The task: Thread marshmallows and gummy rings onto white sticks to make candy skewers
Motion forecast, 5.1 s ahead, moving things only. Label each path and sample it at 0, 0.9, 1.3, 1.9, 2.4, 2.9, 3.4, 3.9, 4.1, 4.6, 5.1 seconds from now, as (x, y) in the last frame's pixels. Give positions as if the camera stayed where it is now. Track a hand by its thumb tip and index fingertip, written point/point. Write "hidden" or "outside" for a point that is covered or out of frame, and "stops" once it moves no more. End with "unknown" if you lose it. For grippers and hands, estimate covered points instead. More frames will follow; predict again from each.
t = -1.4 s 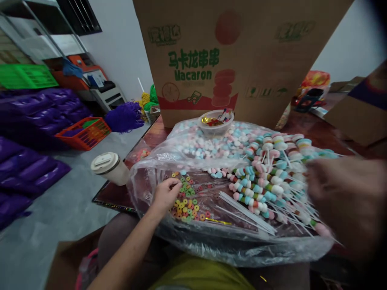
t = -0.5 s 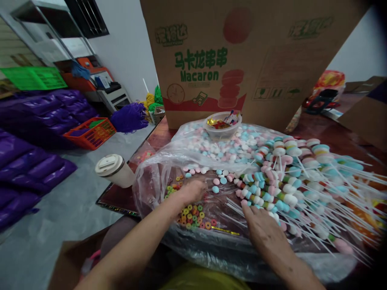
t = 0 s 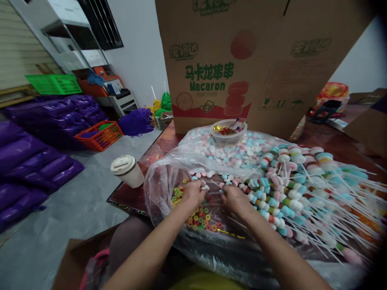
white skewer stick: (218, 186) (225, 199) (219, 212) (218, 215) (214, 214) (251, 218) (249, 218) (233, 217) (227, 218) (231, 235) (224, 218)
blue and white marshmallow: (204, 187) (210, 198) (209, 203) (209, 208) (218, 216) (256, 223) (254, 222) (238, 222) (232, 222) (228, 230) (229, 223)
left hand: (207, 190)/(207, 189) (219, 201)/(216, 194) (215, 209)/(211, 202) (211, 215)/(212, 206) (216, 220)/(221, 211) (223, 195)/(226, 195) (225, 217)/(229, 218) (221, 206)/(218, 210) (222, 209)/(221, 210) (221, 232)/(226, 222) (206, 206)/(208, 205)
right hand: (222, 190)/(220, 190) (219, 203)/(211, 197) (227, 224)/(216, 211) (228, 227)/(218, 217) (230, 226)/(223, 226) (260, 234)/(256, 236) (259, 234)/(256, 236) (244, 233)/(239, 238) (241, 236)/(236, 238) (234, 239)/(230, 245) (235, 233)/(230, 235)

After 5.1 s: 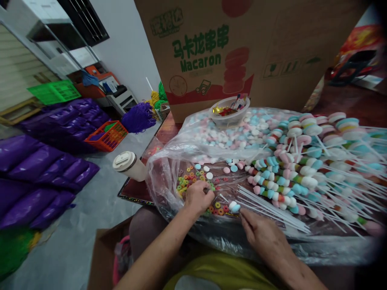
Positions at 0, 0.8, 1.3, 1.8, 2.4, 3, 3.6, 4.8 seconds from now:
white skewer stick: (230, 203) (227, 201) (227, 201) (212, 174) (225, 184) (224, 197) (224, 205) (221, 209)
blue and white marshmallow: (235, 207) (232, 204) (224, 198) (208, 171) (222, 175) (228, 199) (222, 203) (219, 205)
white marshmallow: hidden hidden hidden hidden (212, 185) (209, 189) (211, 191) (214, 196)
green gummy ring: hidden hidden (217, 195) (203, 168) (219, 168) (219, 193) (216, 196) hidden
left hand: (211, 193)/(212, 192) (208, 191)/(211, 191) (213, 196)/(217, 196) (205, 172)/(207, 170) (218, 191)/(216, 182) (214, 194)/(212, 187) (209, 199)/(214, 189) (214, 188)/(218, 195)
right hand: (241, 217)/(237, 219) (243, 217)/(236, 214) (233, 207)/(227, 207) (211, 177)/(208, 175) (216, 183)/(215, 185) (238, 213)/(231, 211) (239, 219)/(230, 217) (224, 218)/(221, 225)

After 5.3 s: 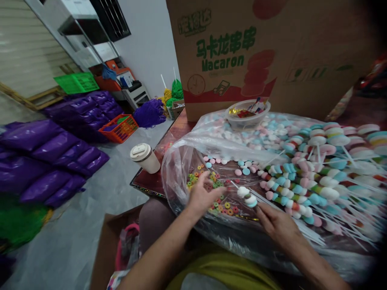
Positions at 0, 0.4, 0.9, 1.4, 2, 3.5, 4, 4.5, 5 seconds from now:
white skewer stick: (246, 196) (235, 207) (240, 206) (237, 210) (245, 206) (259, 182) (245, 176) (244, 181) (244, 186)
blue and white marshmallow: (250, 201) (240, 212) (245, 212) (242, 215) (249, 209) (258, 181) (243, 173) (244, 179) (243, 182)
white marshmallow: (243, 193) (232, 203) (237, 202) (234, 205) (242, 200) (255, 172) (239, 165) (242, 167) (239, 170)
blue and pink marshmallow: hidden hidden hidden hidden hidden hidden (225, 176) (233, 185) (231, 187)
green gummy ring: (247, 197) (236, 207) (241, 206) (237, 210) (245, 204) (256, 176) (241, 169) (243, 173) (241, 176)
orange gummy ring: hidden hidden hidden (213, 193) (236, 195) (253, 167) (236, 160) (241, 161) (236, 163)
left hand: (222, 189)/(218, 182) (213, 194)/(214, 195) (217, 197)/(215, 197) (216, 193)/(217, 195) (217, 193)/(219, 194) (246, 174)/(246, 173) (228, 173)/(228, 175) (241, 192)/(238, 184) (239, 192)/(238, 183)
right hand: (251, 210)/(249, 216) (246, 219)/(242, 225) (250, 220)/(245, 225) (249, 223)/(242, 226) (254, 218)/(246, 219) (254, 186)/(251, 190) (241, 178)/(238, 175) (239, 182)/(236, 186) (236, 189)/(232, 184)

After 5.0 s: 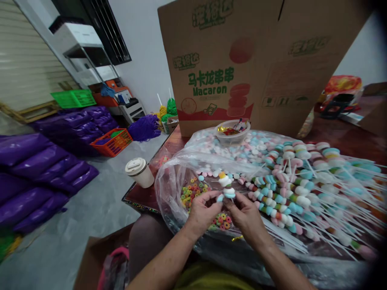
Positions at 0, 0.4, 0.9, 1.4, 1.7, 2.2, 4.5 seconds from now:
white skewer stick: (230, 197) (233, 204) (231, 213) (226, 213) (227, 209) (221, 209) hidden
blue and white marshmallow: (229, 193) (234, 207) (233, 216) (227, 215) (228, 212) (222, 211) hidden
white marshmallow: (226, 182) (226, 196) (223, 205) (220, 205) (221, 202) (216, 202) hidden
blue and pink marshmallow: (220, 198) (212, 193) (210, 193) (212, 194) (212, 192) (209, 194) hidden
green gummy ring: (227, 187) (230, 200) (228, 209) (223, 210) (224, 207) (218, 206) hidden
orange gummy ring: (223, 176) (220, 190) (217, 201) (216, 200) (216, 197) (212, 198) hidden
left hand: (225, 202)/(225, 194) (215, 193)/(212, 190) (213, 194)/(212, 190) (212, 202)/(215, 191) (212, 192)/(213, 190) (211, 185)/(213, 189) (190, 195)/(188, 190)
right hand: (224, 199)/(220, 195) (235, 215)/(229, 215) (238, 225)/(229, 222) (235, 228)/(228, 230) (231, 222)/(227, 226) (231, 223)/(225, 227) (210, 179)/(211, 177)

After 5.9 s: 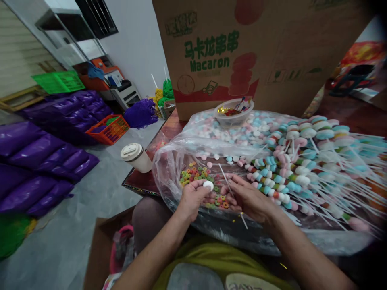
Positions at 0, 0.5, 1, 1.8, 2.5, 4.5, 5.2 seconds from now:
white skewer stick: (232, 194) (232, 193) (217, 194) (219, 190) (232, 192) (231, 166) (231, 176)
blue and white marshmallow: (208, 186) (207, 186) (208, 188) (222, 192) (237, 196) (227, 161) (228, 170)
left hand: (214, 186)/(210, 182) (211, 187)/(208, 183) (210, 192)/(209, 185) (213, 191)/(213, 180) (212, 177)/(213, 176) unknown
right hand: (225, 181)/(221, 179) (225, 186)/(219, 184) (233, 206)/(219, 194) (231, 200)/(225, 201) (242, 202)/(239, 206) (230, 170)/(226, 170) (222, 179)/(220, 173)

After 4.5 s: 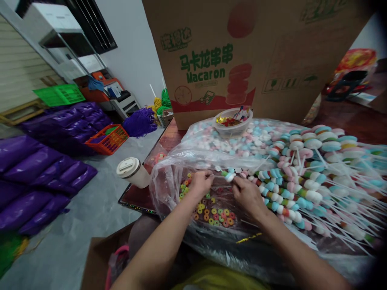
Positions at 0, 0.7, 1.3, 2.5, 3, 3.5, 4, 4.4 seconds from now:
white skewer stick: (234, 181) (235, 199) (236, 212) (223, 216) (243, 199) (256, 233) (242, 227) (242, 227)
blue and white marshmallow: (230, 176) (232, 191) (238, 214) (219, 210) (241, 196) (263, 239) (248, 230) (250, 232)
green gummy ring: (224, 173) (229, 183) (229, 207) (215, 206) (238, 192) (256, 232) (243, 227) (243, 228)
pink and white marshmallow: hidden (224, 201) (214, 197) (211, 199) (234, 186) (250, 228) (238, 224) (237, 225)
right hand: (234, 187)/(229, 186) (225, 202)/(223, 194) (242, 224)/(241, 231) (228, 220)/(222, 225) (246, 211)/(242, 214) (269, 249)/(266, 257) (259, 238)/(256, 247) (264, 238)/(260, 246)

